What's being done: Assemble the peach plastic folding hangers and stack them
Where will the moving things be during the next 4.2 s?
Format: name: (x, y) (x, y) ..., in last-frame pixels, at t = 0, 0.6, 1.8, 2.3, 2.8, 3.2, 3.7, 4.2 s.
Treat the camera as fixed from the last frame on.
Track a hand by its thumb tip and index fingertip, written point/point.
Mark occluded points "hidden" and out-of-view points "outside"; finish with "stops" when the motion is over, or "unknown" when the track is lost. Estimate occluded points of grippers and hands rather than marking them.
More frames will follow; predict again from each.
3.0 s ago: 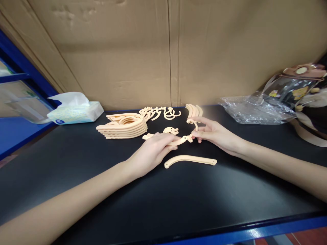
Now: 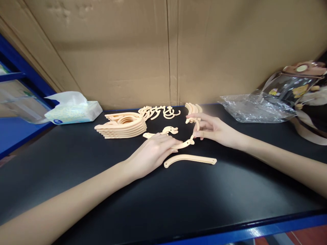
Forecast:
long peach hanger arm: (167, 144) (166, 144) (165, 143) (165, 142) (165, 142) (165, 142) (161, 142) (160, 143)

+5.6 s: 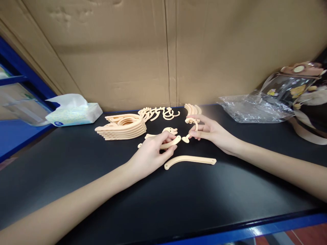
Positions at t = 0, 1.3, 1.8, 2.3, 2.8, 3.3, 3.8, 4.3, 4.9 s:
peach plastic hanger hook: (196, 126) (195, 128) (195, 127) (195, 128) (195, 129) (173, 124) (173, 126) (174, 127) (176, 132)
long peach hanger arm: (162, 146) (164, 144) (163, 143) (163, 143) (159, 147) (154, 156) (152, 159) (152, 159) (152, 163)
long peach hanger arm: (190, 159) (190, 159) (190, 159) (190, 159) (190, 159) (187, 158) (192, 152) stops
left hand: (175, 147)/(177, 143) (177, 150)/(179, 150) (177, 149)/(179, 149) (177, 148)/(179, 149) (177, 149)/(180, 146) (174, 145)/(173, 145) (173, 142)/(175, 145) (174, 141)/(174, 146) (176, 147)/(178, 148)
right hand: (191, 133)/(186, 119) (189, 138)/(184, 122) (189, 138)/(184, 121) (189, 138)/(184, 121) (187, 140)/(183, 122) (187, 166)/(181, 159) (189, 153)/(185, 155) (186, 151)/(187, 150) (184, 154)/(190, 150)

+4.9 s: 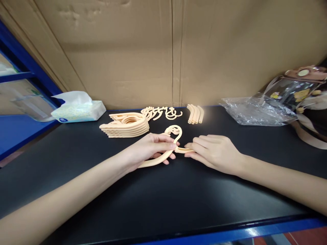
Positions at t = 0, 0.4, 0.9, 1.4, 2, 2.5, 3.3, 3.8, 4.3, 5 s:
peach plastic hanger hook: (180, 131) (181, 130) (185, 131) (186, 131) (188, 131) (189, 134) (188, 132) (191, 130) (193, 133) (194, 133)
long peach hanger arm: (155, 161) (158, 161) (160, 159) (160, 156) (152, 156) (152, 152) (152, 151) (181, 157) (190, 154) (194, 153)
long peach hanger arm: (196, 151) (197, 156) (197, 156) (198, 156) (199, 150) (196, 140) (193, 131) (197, 129) stops
left hand: (180, 147)/(181, 148) (178, 151)/(179, 149) (180, 148)/(183, 150) (180, 147)/(182, 150) (183, 152)/(174, 158) (183, 155)/(170, 158) (182, 156)/(170, 158) (183, 158)/(181, 155) (181, 155)/(182, 154) (169, 140)/(175, 132)
right hand: (187, 154)/(192, 150) (187, 158)/(188, 152) (188, 158)/(189, 155) (188, 157)/(187, 154) (189, 155)/(193, 152) (193, 140)/(193, 131) (190, 150)/(187, 143) (196, 137)/(198, 139) (203, 132)/(199, 135) (189, 155)/(192, 148)

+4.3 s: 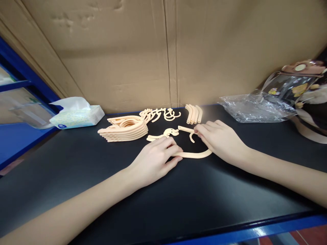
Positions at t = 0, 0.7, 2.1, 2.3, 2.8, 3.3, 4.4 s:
long peach hanger arm: (190, 155) (193, 154) (196, 150) (197, 151) (197, 152) (195, 153) (196, 148)
long peach hanger arm: (197, 132) (197, 132) (197, 124) (197, 125) (196, 127) (196, 136) (196, 125)
short peach hanger extension clip: (157, 137) (158, 138) (167, 140) (168, 141) (169, 144) (169, 144) (168, 148)
left hand: (180, 157)/(181, 155) (168, 142)/(174, 133) (166, 144)/(172, 141) (167, 145)/(172, 146) (173, 146)/(167, 152) (173, 145)/(167, 153) (172, 149)/(167, 157)
right hand: (201, 132)/(198, 135) (189, 156)/(191, 149) (192, 153)/(190, 153) (191, 154)/(192, 154) (193, 154)/(194, 154) (190, 157)/(189, 154) (190, 152)/(187, 146)

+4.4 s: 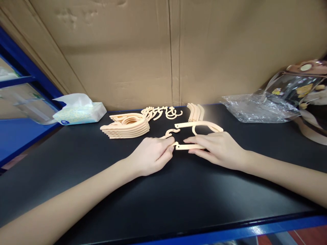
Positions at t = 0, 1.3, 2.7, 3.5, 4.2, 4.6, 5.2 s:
peach plastic hanger hook: (195, 127) (192, 132) (192, 131) (198, 124) (187, 131) (190, 127) (188, 124)
long peach hanger arm: (198, 146) (198, 149) (197, 151) (195, 151) (196, 152) (194, 147) (189, 150)
long peach hanger arm: (198, 123) (196, 128) (195, 127) (201, 120) (189, 127) (193, 122) (193, 121)
short peach hanger extension clip: (170, 145) (172, 151) (171, 154) (170, 153) (171, 159) (185, 132) (189, 140)
left hand: (173, 147)/(169, 155) (180, 155)/(166, 151) (181, 157)/(166, 154) (179, 154)/(168, 156) (178, 163)/(168, 162) (169, 147)/(180, 147) (178, 156)/(176, 152)
right hand: (192, 150)/(188, 144) (192, 154)/(185, 149) (193, 154)/(184, 151) (195, 143)/(196, 143) (196, 132)/(193, 135) (199, 128)/(194, 130) (200, 130)/(193, 130)

